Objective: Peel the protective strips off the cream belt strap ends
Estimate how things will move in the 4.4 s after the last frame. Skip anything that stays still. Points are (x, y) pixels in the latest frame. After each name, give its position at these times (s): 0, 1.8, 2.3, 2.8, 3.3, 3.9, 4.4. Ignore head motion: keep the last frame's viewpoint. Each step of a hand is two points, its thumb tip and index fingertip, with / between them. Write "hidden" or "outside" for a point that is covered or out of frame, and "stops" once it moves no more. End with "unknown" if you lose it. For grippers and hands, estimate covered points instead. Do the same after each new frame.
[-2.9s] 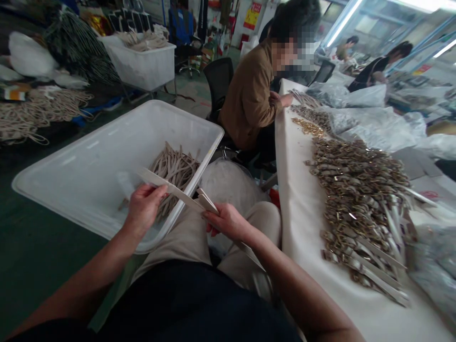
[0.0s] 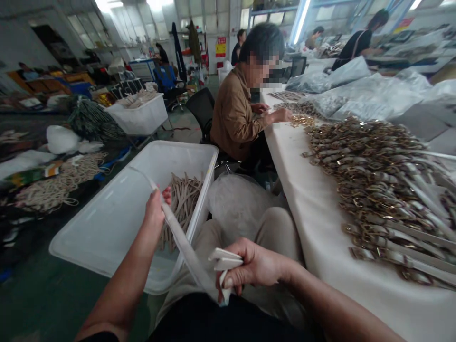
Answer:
bunch of cream belt straps: (228, 260) (286, 193) (286, 187) (284, 185) (282, 184) (273, 187) (254, 194)
cream belt strap: (178, 235) (115, 195) hidden hidden hidden hidden hidden
translucent protective strip: (167, 214) (113, 177) hidden hidden hidden hidden hidden
translucent protective strip: hidden hidden hidden hidden (236, 214) (230, 196) (242, 199)
right hand: (224, 286)/(221, 288) (276, 182)/(269, 185) (278, 180)/(272, 184) (277, 181)/(269, 184) (274, 181)/(269, 185) (264, 190)/(263, 192) (247, 201)/(248, 200)

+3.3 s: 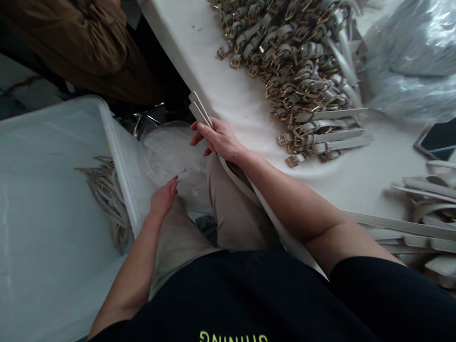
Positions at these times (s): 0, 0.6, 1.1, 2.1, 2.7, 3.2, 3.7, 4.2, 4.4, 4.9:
bunch of cream belt straps: (204, 119) (195, 130) (175, 155) (178, 163) (171, 171) (172, 166) (174, 152) (175, 157) (172, 157) (163, 173)
cream belt strap: hidden hidden hidden hidden hidden hidden hidden hidden (163, 166) (155, 185)
translucent protective strip: (182, 177) (149, 173) (164, 171) (158, 194) (158, 206) (180, 209) (180, 199) (168, 192) (142, 189) (133, 182)
left hand: (175, 185)/(177, 179) (149, 175)/(140, 176) (164, 173)/(161, 171) (156, 211)/(157, 206) (151, 225)/(155, 223) (189, 242)/(196, 242) (159, 268)/(151, 261) (174, 207)/(174, 205) (120, 182)/(129, 190) (124, 172)/(140, 183)
right hand: (191, 121)/(190, 130) (186, 142)/(186, 145) (172, 169)/(172, 168) (157, 173)/(158, 180) (157, 178)/(163, 199) (168, 191)/(165, 187) (166, 174)/(160, 170) (162, 169)/(160, 173) (162, 163)/(163, 180) (150, 183)/(160, 202)

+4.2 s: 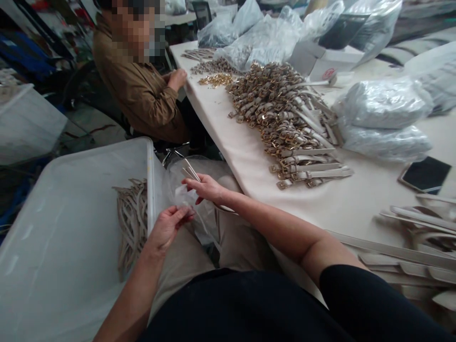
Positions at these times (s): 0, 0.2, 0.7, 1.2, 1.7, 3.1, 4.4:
bunch of cream belt straps: (194, 174) (192, 173) (185, 182) (187, 189) (120, 199) (178, 206) (178, 217)
cream belt strap: hidden (185, 179) (178, 191) (161, 197) (57, 224) (158, 218) (162, 217)
translucent protective strip: (185, 198) (168, 193) (165, 187) (130, 193) outside (125, 222) (149, 216)
left hand: (188, 207)/(187, 209) (158, 186)/(160, 193) (161, 180)/(169, 188) (141, 186)/(142, 193) outside (146, 217)/(144, 216) (168, 219)/(169, 219)
right hand: (184, 181)/(182, 184) (185, 176)/(183, 188) (176, 187)/(179, 203) (183, 203)/(186, 207) (113, 218)/(121, 223) (174, 218)/(179, 224) (173, 221)/(167, 223)

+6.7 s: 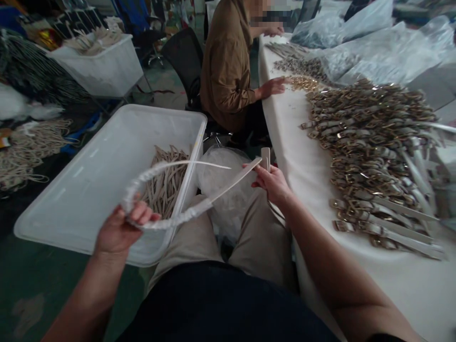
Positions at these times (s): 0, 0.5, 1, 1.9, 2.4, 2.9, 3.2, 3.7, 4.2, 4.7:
bunch of cream belt straps: (266, 162) (293, 155) (292, 153) (251, 170) (253, 164) (250, 164) (254, 163) (248, 173) (240, 177) (240, 175)
translucent protective strip: hidden hidden hidden (240, 174) (238, 187) (239, 200) (241, 200) (215, 170) (217, 170) (223, 170)
right hand: (253, 163)/(249, 170) (286, 147)/(278, 153) (284, 150)/(274, 152) (239, 175)/(242, 177) (243, 171)/(244, 173) (241, 170)/(243, 173) (244, 169)/(245, 171) (246, 170)/(238, 187) (231, 179)/(231, 190) (230, 176)/(233, 191)

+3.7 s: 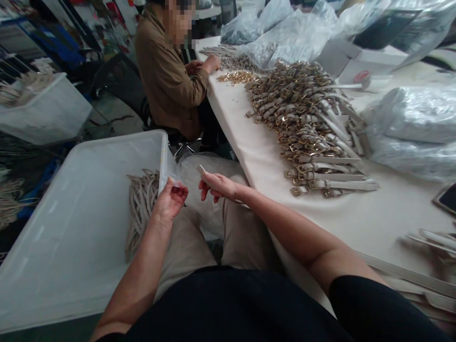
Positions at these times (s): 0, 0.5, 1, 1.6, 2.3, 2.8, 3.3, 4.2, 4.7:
bunch of cream belt straps: (204, 174) (199, 180) (200, 178) (201, 180) (202, 180) (188, 189) (140, 224) (186, 214) (184, 212)
cream belt strap: hidden (196, 187) (195, 184) (195, 186) (192, 186) (159, 192) (90, 235) (158, 220) (159, 215)
translucent protective strip: (177, 181) (179, 181) (182, 179) (181, 182) (176, 182) (117, 189) (121, 202) (127, 222) (132, 229)
left hand: (173, 173)/(173, 183) (177, 173)/(177, 178) (190, 175)/(192, 183) (192, 182)/(190, 184) (187, 183)/(183, 182) (138, 189)/(133, 189) unknown
right hand: (201, 172)/(201, 190) (192, 185)/(194, 195) (190, 183)/(198, 195) (190, 187)/(197, 194) (197, 189)/(201, 192) (180, 199)/(187, 203) (132, 238)/(144, 242) (178, 221)/(186, 227) (182, 220)/(191, 228)

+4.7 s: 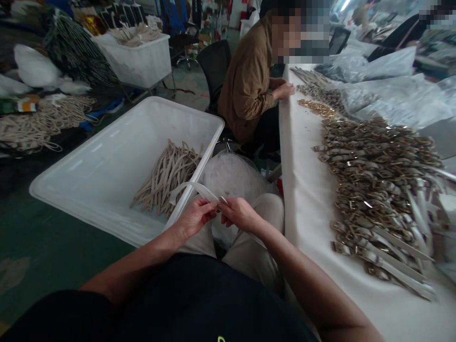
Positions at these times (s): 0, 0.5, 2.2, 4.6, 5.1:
bunch of cream belt straps: (224, 201) (230, 197) (245, 202) (308, 177) (300, 179)
cream belt strap: (204, 191) (215, 194) (209, 208) hidden (187, 138)
translucent protective strip: (182, 189) (200, 187) (195, 189) hidden hidden
right hand: (219, 206)/(223, 217) (221, 199)/(222, 209) (233, 218)/(233, 211) (301, 165)/(289, 170) (300, 167)/(286, 170)

